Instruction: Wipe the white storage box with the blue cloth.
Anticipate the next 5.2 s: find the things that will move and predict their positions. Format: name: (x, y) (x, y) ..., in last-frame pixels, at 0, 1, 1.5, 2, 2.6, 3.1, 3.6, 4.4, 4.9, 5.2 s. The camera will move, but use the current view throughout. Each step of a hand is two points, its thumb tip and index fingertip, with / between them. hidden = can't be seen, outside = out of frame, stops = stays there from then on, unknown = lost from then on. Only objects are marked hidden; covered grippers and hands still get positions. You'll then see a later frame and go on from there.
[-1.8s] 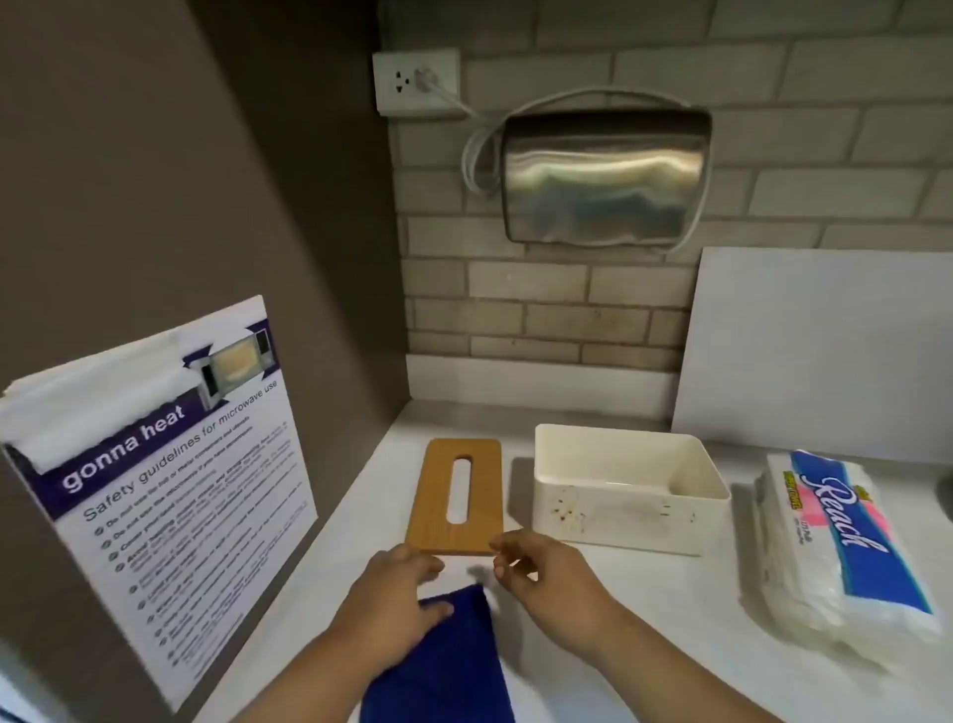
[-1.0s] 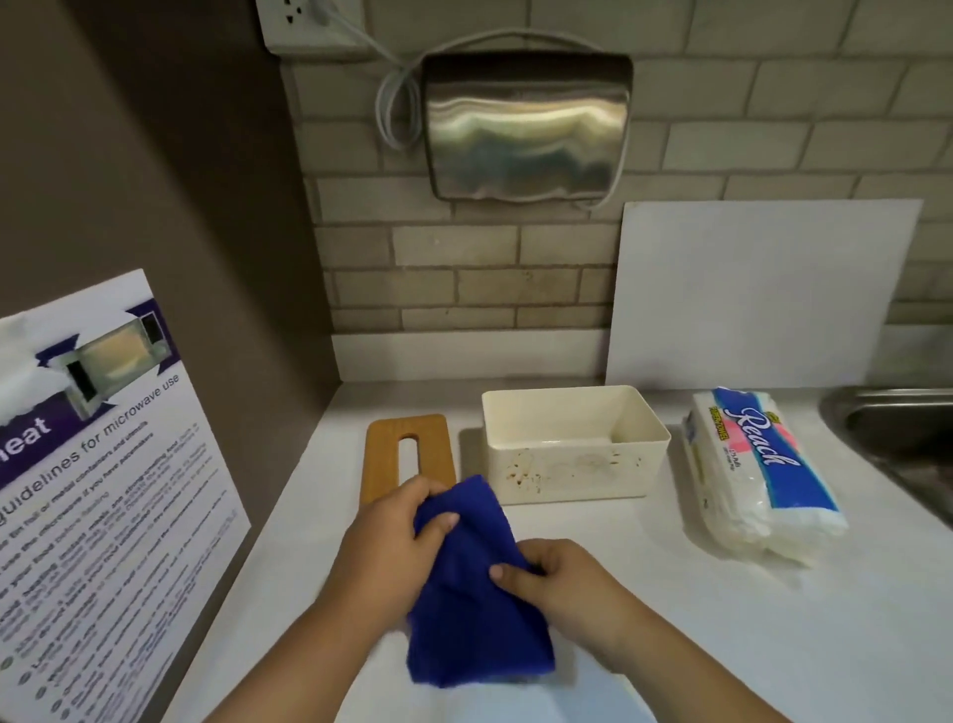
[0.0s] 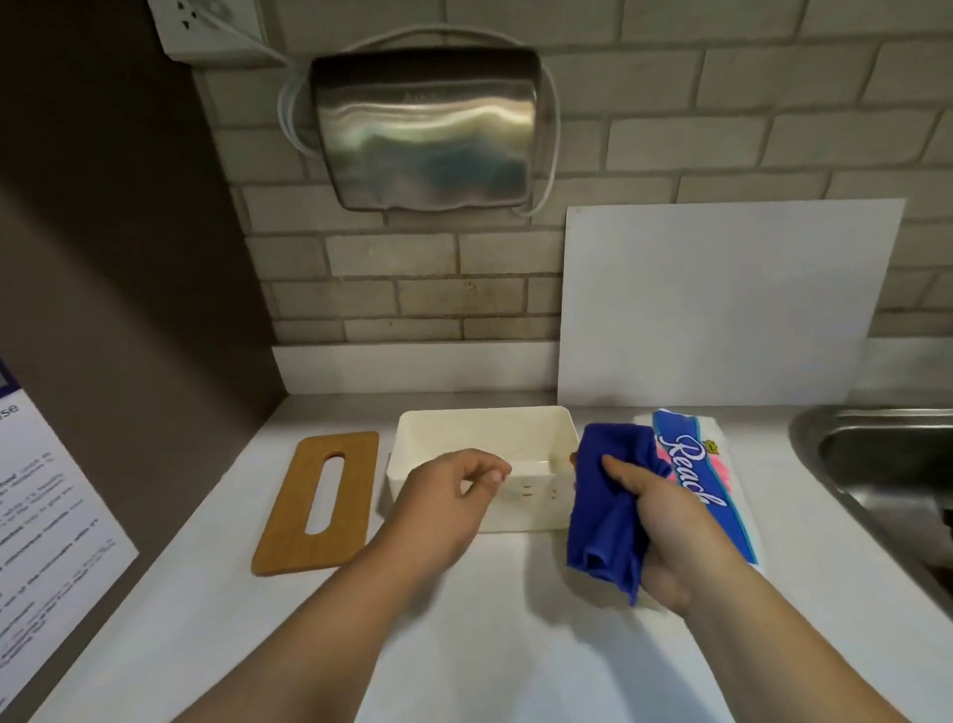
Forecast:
blue cloth: (610, 507) (647, 459) (581, 442) (582, 436) (593, 419) (572, 416) (597, 456) (564, 449) (539, 454) (567, 431)
white storage box: (484, 459) (510, 462) (508, 468) (513, 466) (515, 466) (515, 469) (506, 469) stops
left hand: (498, 466)/(515, 467) (514, 405)/(536, 417) (499, 408)/(528, 398) (508, 411)/(542, 402) (511, 412)/(545, 405) (513, 414)/(551, 404) (508, 420)/(541, 411) (504, 412)/(531, 403) (510, 421)/(538, 415) (509, 421)/(535, 415)
right hand: (594, 462)/(592, 463) (676, 398)/(651, 416) (577, 439)/(576, 407) (582, 424)/(573, 397) (591, 414)/(580, 383) (581, 405)/(560, 374) (607, 424)/(593, 402) (565, 446)/(550, 423) (535, 459)/(520, 423) (569, 427)/(552, 394)

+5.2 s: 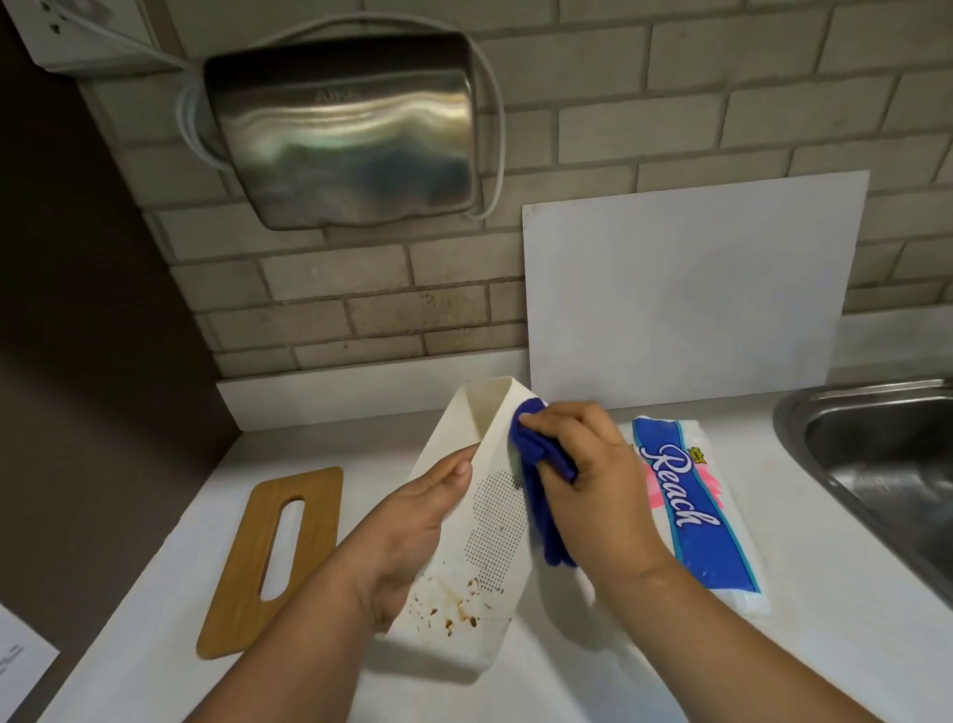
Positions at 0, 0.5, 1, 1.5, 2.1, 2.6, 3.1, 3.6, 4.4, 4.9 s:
blue cloth: (538, 465) (524, 495) (514, 551) (522, 531) (528, 569) (516, 572) (503, 561) (466, 547) (476, 490) (433, 546)
white storage box: (476, 522) (476, 522) (474, 519) (467, 510) (436, 470) (429, 463) (453, 470) (448, 460) (442, 475) (429, 452)
left hand: (470, 461)/(500, 450) (465, 455)/(493, 448) (463, 454)/(495, 446) (447, 444)/(479, 436) (387, 414)/(408, 412) (383, 408)/(407, 405) (411, 417)/(439, 417) (403, 411)/(432, 410) (400, 432)/(469, 431) (393, 423)/(463, 430)
right hand: (540, 459)/(517, 424) (523, 485)/(500, 456) (512, 541)/(479, 510) (523, 524)/(499, 491) (513, 522)/(498, 501) (506, 531)/(480, 514) (497, 532)/(469, 503) (471, 544)/(436, 510) (466, 469)/(448, 442) (455, 553)/(397, 497)

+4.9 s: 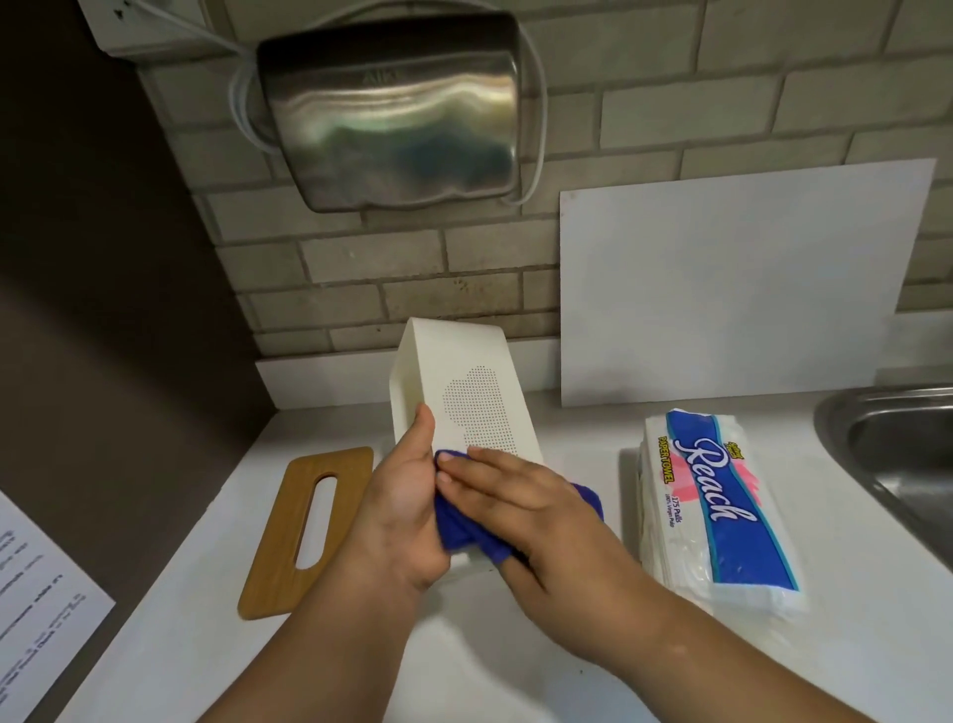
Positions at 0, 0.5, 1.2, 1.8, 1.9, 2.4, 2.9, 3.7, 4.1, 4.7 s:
blue cloth: (469, 522) (500, 507) (524, 541) (514, 518) (501, 504) (552, 406) (577, 453) (525, 468) (486, 509) (504, 461)
white storage box: (465, 432) (459, 432) (453, 447) (464, 443) (466, 450) (515, 478) (505, 527) (467, 475) (475, 412) (461, 404)
left hand: (431, 403)/(497, 413) (426, 398)/(502, 406) (412, 401)/(477, 403) (426, 415)/(494, 424) (437, 422)/(502, 430) (463, 431)/(523, 435) (383, 374)/(494, 396) (398, 379)/(488, 387) (411, 372)/(495, 382) (430, 380)/(503, 381)
right hand: (490, 530)/(435, 474) (521, 511)/(466, 464) (548, 524)/(491, 498) (509, 545)/(448, 496) (522, 510)/(466, 455) (562, 429)/(534, 364) (577, 419)/(554, 363) (535, 486)/(496, 420) (507, 514)/(449, 458) (528, 471)/(475, 414)

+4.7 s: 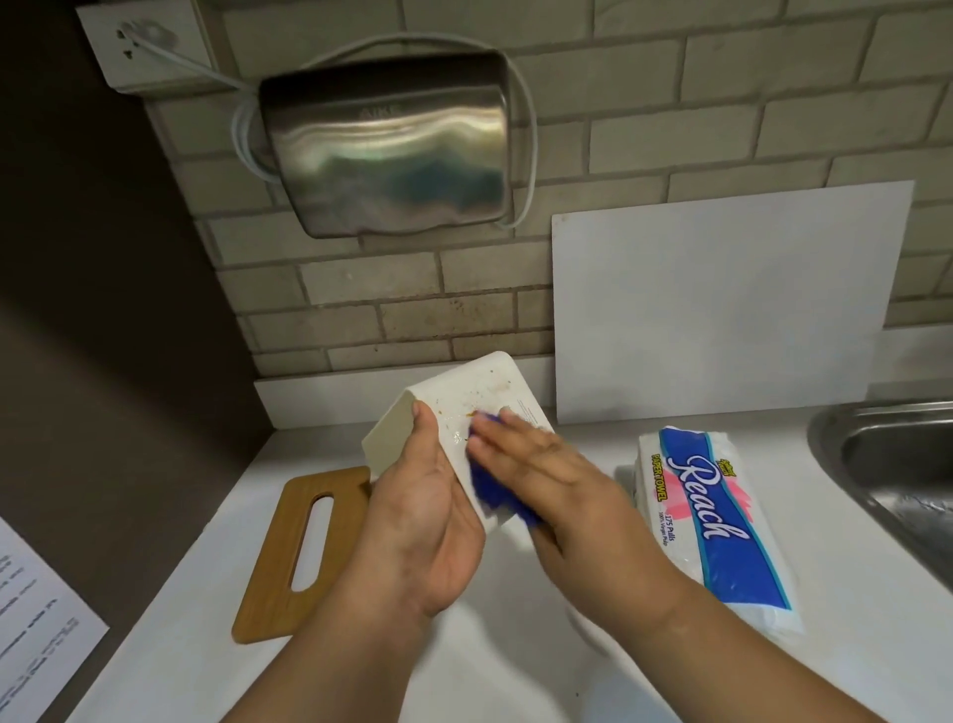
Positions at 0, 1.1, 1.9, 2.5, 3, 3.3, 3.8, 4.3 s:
blue cloth: (496, 482) (485, 457) (499, 428) (504, 441) (479, 448) (555, 400) (551, 436) (529, 455)
white storage box: (454, 425) (455, 435) (474, 459) (519, 400) (486, 511) (496, 485) (480, 452) (420, 423)
left hand: (424, 402)/(495, 402) (412, 402)/(502, 400) (439, 407)/(504, 399) (418, 398)/(515, 402) (421, 409)/(499, 414) (411, 410)/(492, 418) (464, 433)/(506, 394) (411, 416)/(468, 397)
right hand: (519, 491)/(467, 435) (496, 461)/(452, 400) (520, 444)/(470, 382) (469, 479)/(432, 411) (479, 445)/(443, 396) (555, 391)/(532, 369) (555, 438)/(534, 398) (520, 463)/(501, 423)

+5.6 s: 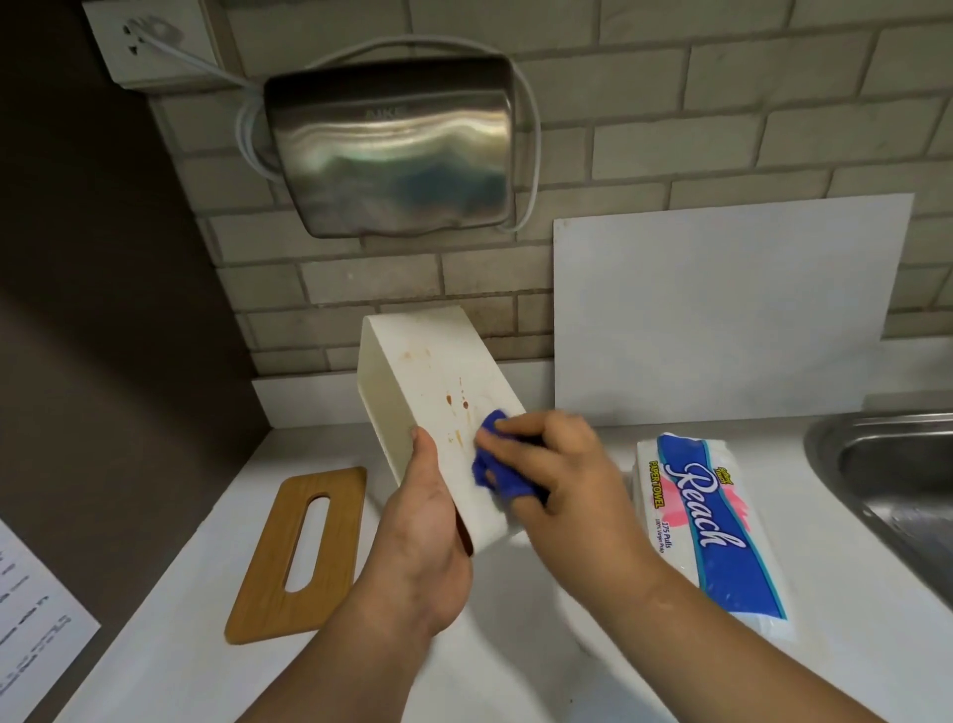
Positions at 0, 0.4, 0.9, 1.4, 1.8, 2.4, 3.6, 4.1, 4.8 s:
blue cloth: (506, 465) (486, 486) (485, 484) (514, 450) (562, 456) (480, 466) (567, 446) (503, 462) (482, 486)
white storage box: (439, 417) (447, 417) (451, 413) (456, 431) (462, 434) (446, 424) (499, 439) (479, 432) (502, 423)
left hand: (420, 427)/(483, 412) (433, 431)/(487, 421) (419, 428)/(488, 416) (426, 431)/(492, 416) (431, 433)/(487, 423) (433, 430)/(479, 425) (453, 424)/(493, 437) (448, 420)/(494, 436) (424, 421)/(501, 427)
right hand: (499, 477)/(474, 433) (488, 500)/(455, 459) (487, 498)/(450, 453) (525, 464)/(486, 417) (562, 396)/(542, 376) (489, 483)/(461, 412) (562, 400)/(572, 348) (519, 477)/(477, 411) (502, 509)/(454, 427)

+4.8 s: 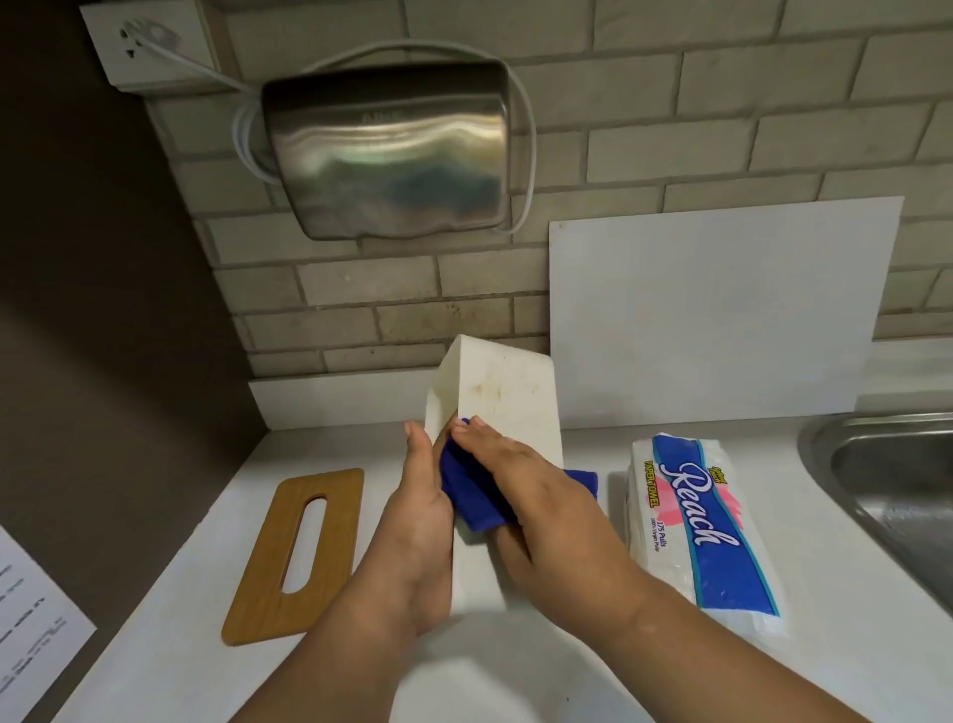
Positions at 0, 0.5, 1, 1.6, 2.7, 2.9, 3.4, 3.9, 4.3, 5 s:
blue cloth: (479, 487) (479, 481) (600, 439) (477, 522) (485, 481) (477, 468) (469, 465) (524, 404) (487, 440) (498, 397)
white storage box: (499, 425) (494, 418) (467, 482) (451, 445) (440, 452) (449, 486) (439, 458) (502, 568) (449, 479) (485, 509)
left hand: (422, 423)/(498, 429) (426, 430)/(496, 425) (419, 432)/(422, 404) (411, 423)/(496, 416) (421, 423)/(497, 413) (413, 415)/(486, 401) (422, 417)/(493, 412) (438, 418)/(503, 421) (381, 395)/(443, 404) (430, 410)/(477, 419)
right hand: (499, 509)/(451, 429) (493, 506)/(443, 436) (604, 367)/(577, 343) (461, 499)/(429, 448) (454, 488)/(438, 411) (479, 456)/(484, 380) (455, 471)/(450, 392) (451, 420)/(441, 348) (485, 424)/(491, 354) (498, 374)/(498, 319)

